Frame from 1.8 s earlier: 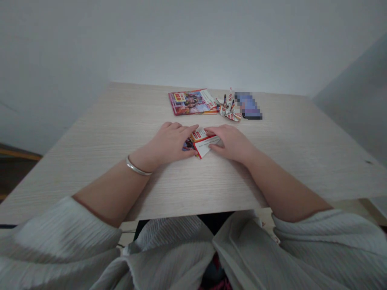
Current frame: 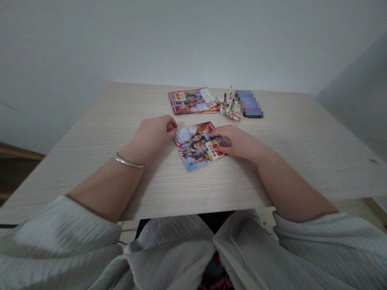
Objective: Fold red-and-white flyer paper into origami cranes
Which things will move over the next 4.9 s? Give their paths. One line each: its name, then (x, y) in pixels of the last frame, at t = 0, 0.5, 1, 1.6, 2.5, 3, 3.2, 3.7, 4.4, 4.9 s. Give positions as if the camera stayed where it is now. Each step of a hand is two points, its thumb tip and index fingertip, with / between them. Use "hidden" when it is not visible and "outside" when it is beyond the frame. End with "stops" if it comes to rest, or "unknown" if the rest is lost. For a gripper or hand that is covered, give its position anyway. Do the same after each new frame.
red-and-white printed flyer sheet: (200, 145) (202, 140) (202, 130) (203, 132) (196, 133) (196, 132) (195, 131) (198, 139) (202, 128) (203, 130)
left hand: (173, 128)/(173, 129) (183, 146)/(190, 143) (184, 139)/(183, 142) (196, 142)/(198, 142) (196, 156)/(202, 138) (189, 140)/(191, 139) (189, 136)/(191, 135) (179, 136)/(187, 141) (199, 144)/(198, 141) (186, 135)/(189, 137)
right hand: (216, 148)/(207, 138) (216, 142)/(206, 141) (219, 149)/(205, 141) (228, 139)/(213, 130) (218, 137)/(207, 133) (209, 144)/(206, 142) (210, 142)/(210, 144) (220, 137)/(206, 139) (209, 143)/(210, 146) (217, 149)/(207, 144)

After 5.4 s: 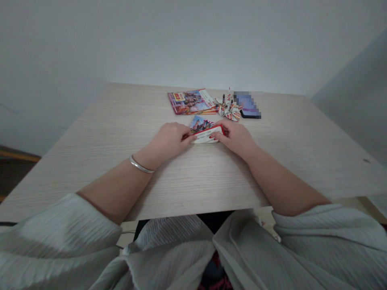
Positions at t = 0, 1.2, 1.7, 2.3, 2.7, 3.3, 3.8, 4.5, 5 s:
red-and-white printed flyer sheet: (204, 131) (202, 131) (203, 132) (208, 127) (203, 126) (210, 129) (212, 130) stops
left hand: (195, 136)/(189, 141) (188, 135)/(188, 126) (181, 137)/(182, 133) (186, 136)/(186, 135) (184, 138)/(185, 138) (194, 147)/(198, 141) (196, 148)/(205, 140) (200, 151)/(204, 143) (200, 157)/(206, 147)
right hand: (211, 134)/(212, 129) (209, 134)/(212, 124) (226, 131)/(216, 124) (222, 129)/(214, 116) (209, 147)/(202, 142) (220, 134)/(221, 141) (220, 133)/(222, 137) (222, 136)/(223, 139) (221, 139)/(222, 141)

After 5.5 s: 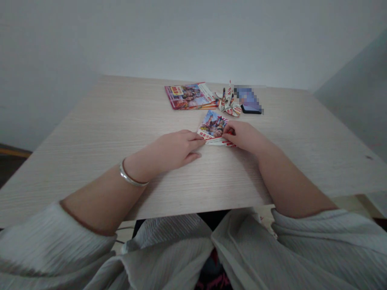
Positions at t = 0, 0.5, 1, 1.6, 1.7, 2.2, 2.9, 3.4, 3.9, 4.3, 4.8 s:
left hand: (200, 154)/(205, 143) (200, 156)/(205, 141) (199, 154)/(199, 145) (199, 156)/(199, 145) (198, 155)/(198, 145) (195, 147)/(190, 147) (198, 148)/(198, 146) (205, 153)/(205, 146) (204, 153)/(203, 140) (204, 156)/(203, 142) (205, 156)/(203, 142)
right hand: (224, 135)/(224, 137) (216, 137)/(218, 140) (215, 137)/(219, 140) (206, 137)/(210, 137) (206, 137)/(209, 138) (206, 138)/(209, 140) (206, 135)/(208, 137) (225, 138)/(221, 137) (217, 135)/(216, 136) (218, 133)/(215, 134) (216, 133)/(212, 134)

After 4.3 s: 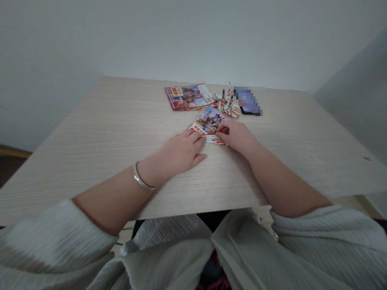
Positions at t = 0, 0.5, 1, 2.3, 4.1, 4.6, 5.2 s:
left hand: (205, 156)/(204, 143) (205, 157)/(204, 142) (204, 155)/(203, 140) (197, 149)/(192, 141) (190, 140)/(178, 145) (194, 141)/(194, 138) (198, 141)/(194, 140)
right hand: (218, 134)/(216, 135) (216, 133)/(212, 135) (210, 136)/(208, 138) (209, 134)/(208, 136) (233, 141)/(225, 145) (232, 139)/(227, 143) (210, 138)/(207, 138)

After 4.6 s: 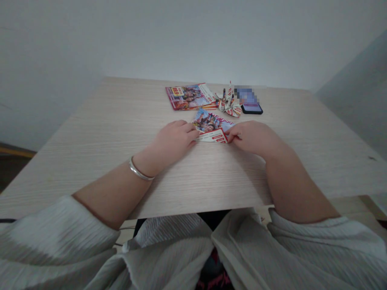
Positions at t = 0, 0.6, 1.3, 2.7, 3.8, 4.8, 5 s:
red-and-white printed flyer sheet: (212, 128) (206, 124) (204, 127) (202, 127) (204, 134) (198, 130) (197, 128)
right hand: (232, 138)/(227, 142) (211, 137)/(208, 137) (214, 135)/(210, 136) (207, 136)/(204, 138) (221, 132)/(216, 135) (210, 144)/(207, 142) (213, 142)/(209, 144)

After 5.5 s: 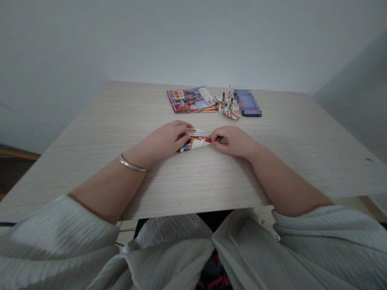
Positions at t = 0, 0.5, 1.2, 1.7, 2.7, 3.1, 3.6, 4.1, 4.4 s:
red-and-white printed flyer sheet: (195, 139) (191, 137) (191, 137) (191, 135) (191, 130) stops
left hand: (191, 137)/(193, 135) (183, 135)/(183, 134) (181, 134)/(182, 132) (183, 134)/(183, 134) (190, 144)/(189, 145) (195, 148)/(196, 132) (196, 153)/(200, 138) (198, 155)/(201, 139) (200, 157)/(201, 139)
right hand: (214, 143)/(210, 144) (206, 143)/(198, 142) (206, 142)/(199, 141) (203, 143)/(198, 144) (204, 142)/(200, 142) (205, 144)/(199, 143) (210, 142)/(206, 144) (214, 142)/(211, 143) (214, 142)/(211, 144)

